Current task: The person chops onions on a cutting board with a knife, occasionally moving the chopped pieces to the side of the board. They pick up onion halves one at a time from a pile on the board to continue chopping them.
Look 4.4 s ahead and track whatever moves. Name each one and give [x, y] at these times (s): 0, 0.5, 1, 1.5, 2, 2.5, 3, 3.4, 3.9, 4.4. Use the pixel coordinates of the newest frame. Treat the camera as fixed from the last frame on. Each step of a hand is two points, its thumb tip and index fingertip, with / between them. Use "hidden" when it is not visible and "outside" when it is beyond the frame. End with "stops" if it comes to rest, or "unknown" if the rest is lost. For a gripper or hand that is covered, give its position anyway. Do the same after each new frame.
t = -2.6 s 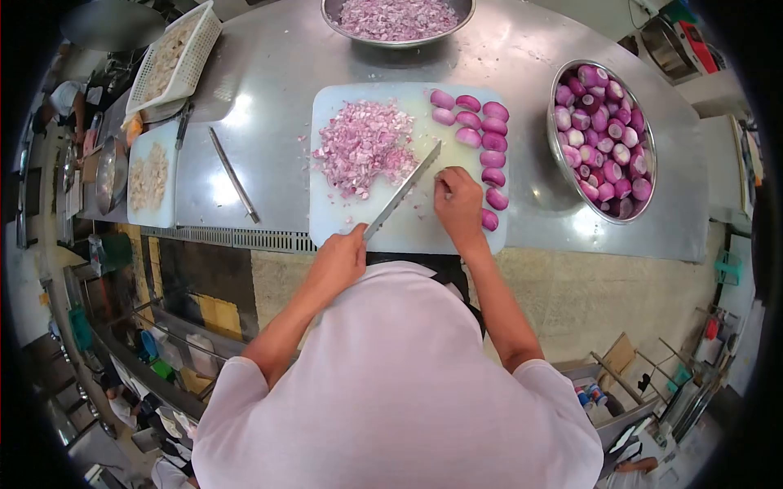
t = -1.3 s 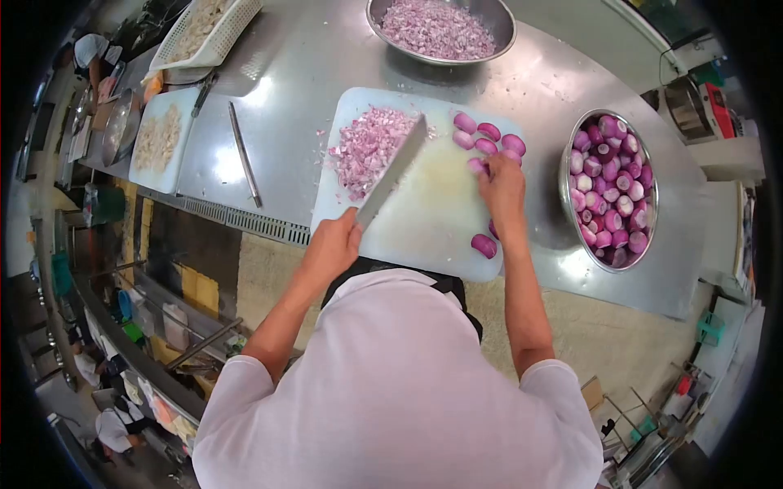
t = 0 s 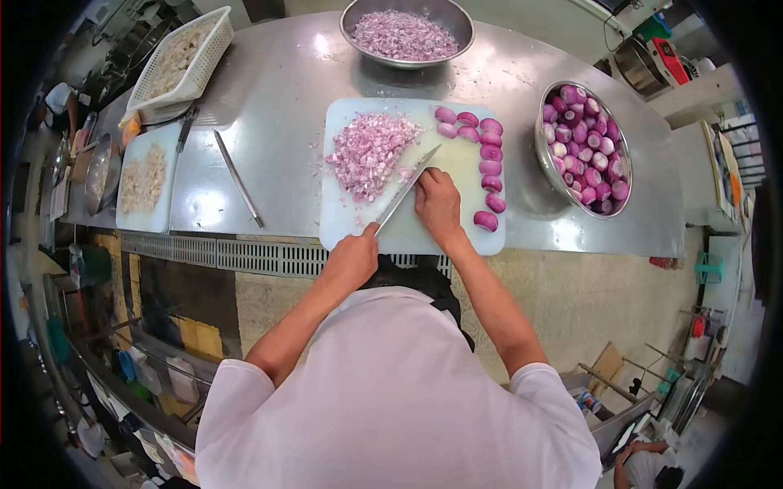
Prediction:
left hand: [377, 237]/[375, 222] [380, 240]/[376, 225] [380, 241]/[376, 226] [383, 243]/[380, 228] [386, 242]/[382, 233] [376, 238]/[373, 225] [381, 238]/[376, 227] [387, 236]/[385, 229] [392, 238]/[387, 238] [379, 240]/[376, 231]

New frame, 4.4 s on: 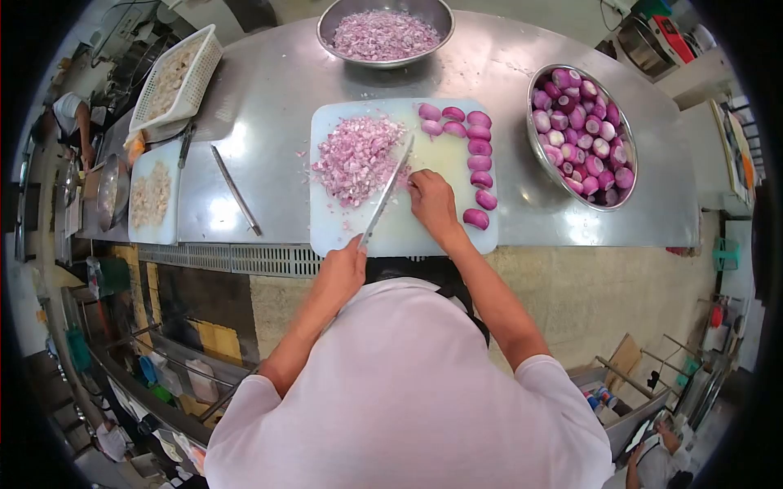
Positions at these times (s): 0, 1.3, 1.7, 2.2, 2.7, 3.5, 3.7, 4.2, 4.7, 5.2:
chef's knife: [389, 189] [403, 200] [404, 197] [377, 187] [377, 176] [391, 189] [393, 189] [397, 190] [400, 190] [403, 194]
red onion half: [476, 219] [476, 219] [476, 219] [469, 217] [402, 181] [405, 178] [404, 178] [409, 179] [413, 180] [417, 181]
left hand: [362, 245]/[362, 236] [374, 250]/[372, 248] [377, 244]/[376, 244] [356, 241]/[352, 244] [355, 229]/[351, 229] [366, 239]/[364, 236] [366, 237]/[365, 236] [370, 238]/[366, 236] stops
right hand: [417, 183]/[412, 177] [422, 188]/[421, 187] [430, 193]/[428, 189] [477, 223]/[478, 211] [411, 179]/[408, 170] [413, 181]/[409, 171] [412, 179]/[410, 171] [416, 181]/[414, 173] [419, 183]/[417, 176] [422, 186]/[421, 180]

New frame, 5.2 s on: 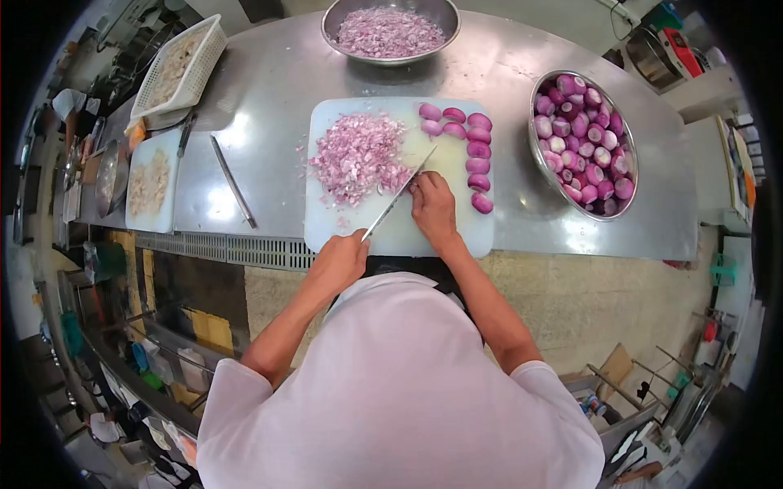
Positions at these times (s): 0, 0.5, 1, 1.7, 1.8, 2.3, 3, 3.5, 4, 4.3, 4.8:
chef's knife: [399, 193] [396, 192] [396, 189] [397, 194] [390, 188] [398, 200] [406, 202] [422, 223] [391, 186] [395, 197] [402, 194]
red onion half: [482, 203] [482, 203] [482, 203] [482, 203] [482, 203] [482, 203] [482, 203] [481, 201] [415, 189] stops
left hand: [367, 240]/[366, 234] [364, 237]/[361, 235] [367, 241]/[365, 236] [368, 240]/[365, 240] [360, 238]/[358, 239] [366, 245]/[361, 248] [372, 249]/[371, 248] [380, 257]/[377, 257] [362, 235]/[360, 231] [367, 242]/[364, 237] [368, 245]/[366, 242]
right hand: [418, 186]/[417, 180] [419, 185]/[418, 180] [421, 183]/[418, 180] [422, 185]/[420, 180] [421, 185]/[418, 179] [419, 192]/[417, 185] [427, 194]/[424, 190] [489, 200]/[489, 191] [420, 189]/[418, 182] stops

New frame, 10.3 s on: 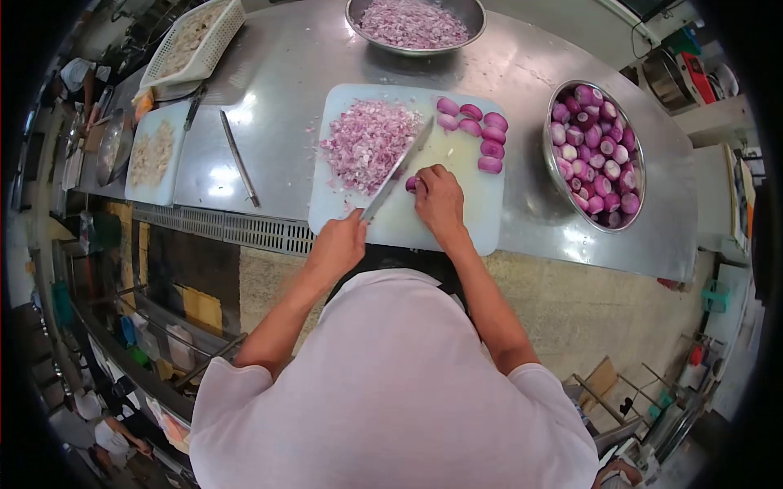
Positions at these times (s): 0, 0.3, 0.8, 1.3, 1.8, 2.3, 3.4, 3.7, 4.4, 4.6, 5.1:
chef's knife: [398, 170] [403, 186] [407, 188] [414, 189] [419, 189] [417, 193] [409, 185] [412, 191] [420, 193] [423, 194] [428, 190]
red onion half: [415, 185] [414, 183] [418, 184] [421, 186] [423, 185] [424, 186] [423, 184] [423, 187] [431, 189] [434, 191] hidden
left hand: [363, 219]/[361, 214] [367, 232]/[363, 231] [368, 234]/[366, 229] [375, 234]/[372, 231] [375, 237]/[372, 236] [376, 230]/[370, 230] [374, 227]/[365, 231] [376, 232]/[370, 232] [383, 232]/[378, 233] [385, 233]/[380, 234] [392, 228]/[383, 231]
right hand: [423, 180]/[420, 176] [422, 182]/[419, 178] [427, 183]/[426, 177] [433, 189]/[430, 183] [432, 188]/[432, 185] [433, 193]/[432, 188] [433, 189]/[431, 183] [428, 191]/[428, 185] [435, 194]/[434, 192] [436, 195]/[436, 194] [478, 192]/[477, 189]

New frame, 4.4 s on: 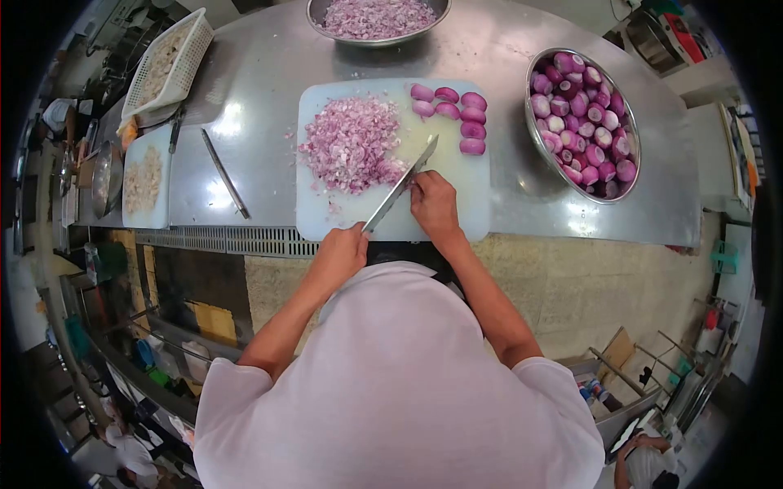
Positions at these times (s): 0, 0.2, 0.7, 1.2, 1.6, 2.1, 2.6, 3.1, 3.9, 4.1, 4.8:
chef's knife: [401, 185] [405, 186] [408, 181] [362, 170] [356, 173] [386, 179] [393, 176] [397, 179] [400, 180] [392, 175] [400, 180]
red onion half: [472, 145] [472, 145] [472, 145] [463, 150] [429, 161] [403, 167] [408, 168] [410, 170] stops
left hand: [368, 229]/[364, 231] [370, 230]/[366, 231] [376, 225]/[369, 228] [341, 221]/[335, 227] [330, 224]/[328, 220] [353, 230]/[353, 221] [356, 229]/[354, 224] [356, 230]/[354, 223] [358, 232]/[358, 225] [355, 226]/[354, 218] [364, 230]/[361, 226]
right hand: [418, 184]/[416, 182] [419, 185]/[418, 184] [460, 177]/[460, 173] [474, 151]/[474, 139] [438, 159]/[440, 149] [413, 168]/[409, 159] [416, 169]/[414, 164] [418, 171]/[417, 164] [421, 176]/[419, 171] [422, 173]/[419, 166] [423, 170]/[421, 166]

